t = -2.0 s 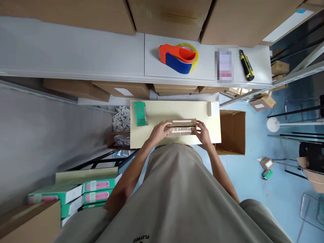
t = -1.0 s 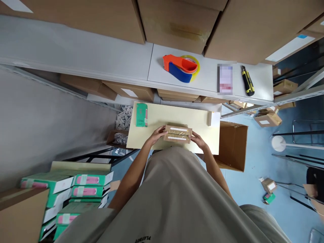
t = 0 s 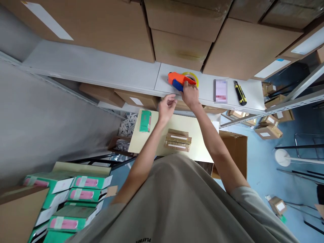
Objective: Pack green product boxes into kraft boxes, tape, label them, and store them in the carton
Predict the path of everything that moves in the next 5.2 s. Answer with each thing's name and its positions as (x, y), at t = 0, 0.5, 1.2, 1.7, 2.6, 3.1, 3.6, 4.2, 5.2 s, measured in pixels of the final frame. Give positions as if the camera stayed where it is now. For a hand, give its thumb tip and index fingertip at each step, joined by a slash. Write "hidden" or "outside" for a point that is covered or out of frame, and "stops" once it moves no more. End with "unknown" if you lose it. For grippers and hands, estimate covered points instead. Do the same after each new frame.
orange and blue tape dispenser: (183, 106) (184, 130) (181, 143) (185, 151) (181, 143) (182, 143) (211, 147) (204, 145) (190, 84)
left hand: (176, 101)/(176, 96) (177, 138)/(178, 136) (175, 133)/(175, 134) (168, 140)/(168, 141) (166, 136)/(166, 139) (171, 133)/(172, 130) (170, 134)/(172, 131) (171, 133)/(171, 131) (179, 115)/(178, 107)

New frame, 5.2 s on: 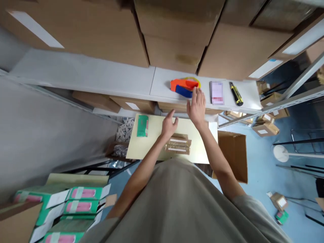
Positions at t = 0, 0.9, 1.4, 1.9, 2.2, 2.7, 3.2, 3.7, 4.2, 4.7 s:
small kraft cardboard box: (178, 144) (180, 139) (178, 139) (178, 138) (177, 139) (179, 139) (153, 154) (53, 239) outside outside
left hand: (176, 118)/(175, 110) (167, 142)/(166, 138) (165, 140)/(165, 138) (166, 138)/(167, 140) (173, 144)/(170, 133) (175, 151)/(167, 131) (155, 174)/(132, 156) outside outside outside
right hand: (188, 104)/(192, 91) (189, 145)/(189, 142) (192, 143)/(190, 140) (195, 137)/(191, 139) (181, 141)/(190, 137) (192, 137)/(194, 142) (170, 144)/(174, 146) (65, 215)/(85, 201) outside/(44, 242) outside

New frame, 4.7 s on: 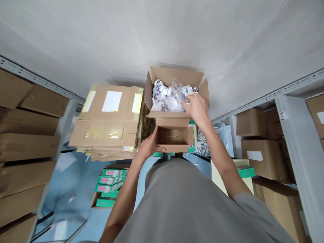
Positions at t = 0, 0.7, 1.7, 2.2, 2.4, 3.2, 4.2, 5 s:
small kraft cardboard box: (172, 134) (173, 135) (173, 138) (174, 136) (174, 136) (180, 140) (254, 224) (249, 220)
crumpled clear plastic film: (177, 94) (186, 69) (174, 133) (175, 132) (175, 135) (183, 139) (247, 221) (240, 213)
left hand: (164, 149)/(157, 125) (163, 150)/(156, 126) (165, 143)/(162, 129) (164, 137)/(159, 127) (163, 136)/(164, 133) (169, 142)/(167, 135) (244, 213)/(249, 209) (244, 211)/(246, 210)
right hand: (179, 98)/(183, 102) (193, 79)/(189, 82) (182, 140)/(183, 139) (186, 135)/(190, 128) (184, 137)/(186, 133) (200, 149)/(198, 151) outside/(263, 242) (252, 230)/(249, 223)

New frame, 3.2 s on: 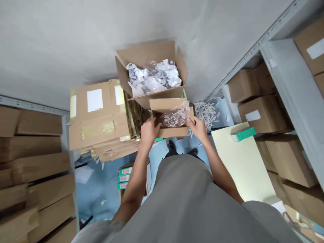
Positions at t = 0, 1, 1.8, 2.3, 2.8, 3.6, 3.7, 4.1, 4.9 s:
small kraft cardboard box: (171, 117) (260, 173) (255, 172) (255, 172) (255, 172) (255, 172) (255, 172) (254, 172) (243, 149)
crumpled clear plastic film: (175, 117) (258, 175) (251, 171) (248, 167) (246, 166) hidden hidden hidden hidden
green product box: (244, 134) (244, 134) (244, 134) (249, 133) (244, 133) (254, 171) (252, 171) (249, 170) (239, 149)
left hand: (161, 123)/(158, 118) (250, 167)/(254, 163) (249, 166)/(252, 165) (258, 143)/(258, 134) (248, 142)/(244, 139) (251, 166)/(260, 165) (249, 166)/(258, 165) (249, 164)/(254, 161) (227, 141)/(224, 141)
right hand: (191, 120)/(191, 124) (271, 190)/(270, 184) (260, 179)/(256, 174) (254, 179)/(251, 175) (251, 176)/(245, 173) (262, 188)/(270, 180) (259, 188)/(265, 180) (259, 185)/(264, 182) (260, 160)/(257, 162)

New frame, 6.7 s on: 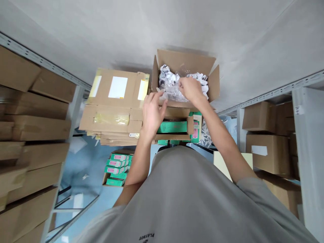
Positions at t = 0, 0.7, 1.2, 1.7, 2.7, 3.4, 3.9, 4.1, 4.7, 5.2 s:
small kraft cardboard box: (173, 126) (173, 126) (173, 126) (173, 126) (173, 126) (173, 126) (174, 126) (173, 126) (237, 165) (267, 225)
crumpled clear plastic film: (172, 88) (189, 93) (181, 119) (174, 115) (174, 124) (173, 126) (175, 126) (173, 126) (216, 150) (244, 201)
green product box: (173, 127) (173, 127) (173, 127) (173, 127) (173, 127) (173, 127) (175, 127) (173, 127) (225, 157) (253, 212)
left hand: (165, 101)/(166, 93) (170, 93)/(169, 89) (172, 126)/(167, 127) (161, 120)/(157, 113) (169, 130)/(172, 121) (165, 130)/(169, 122) (163, 125)/(167, 119) (159, 126)/(153, 116) (207, 146)/(205, 137) (241, 195)/(243, 191)

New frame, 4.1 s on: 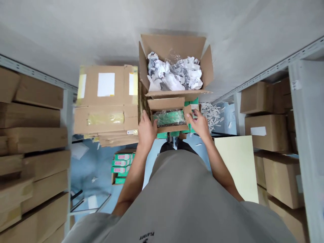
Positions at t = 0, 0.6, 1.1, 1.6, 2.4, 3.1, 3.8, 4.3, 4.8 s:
small kraft cardboard box: (169, 116) (233, 145) (262, 192) (253, 187) (248, 186) stops
orange and blue tape dispenser: outside outside outside outside outside outside (275, 203) (269, 205) (260, 201)
crumpled clear plastic film: (170, 117) (217, 136) (248, 182) (243, 178) hidden hidden hidden hidden hidden
green product box: (170, 118) (225, 142) (255, 188) (251, 184) hidden hidden hidden hidden hidden
left hand: (155, 119)/(148, 110) (206, 133)/(203, 125) (243, 174)/(244, 171) (238, 177)/(243, 168) (243, 175)/(242, 175) (309, 204)/(314, 206) (272, 202)/(266, 198) (283, 201)/(268, 193) (265, 193)/(254, 186)
right hand: (187, 114)/(190, 111) (234, 149)/(223, 149) (251, 195)/(251, 190) (240, 193)/(241, 190) (247, 194)/(243, 191) (318, 200)/(323, 202) (276, 206)/(263, 194) (263, 207)/(257, 203) (262, 207)/(253, 202)

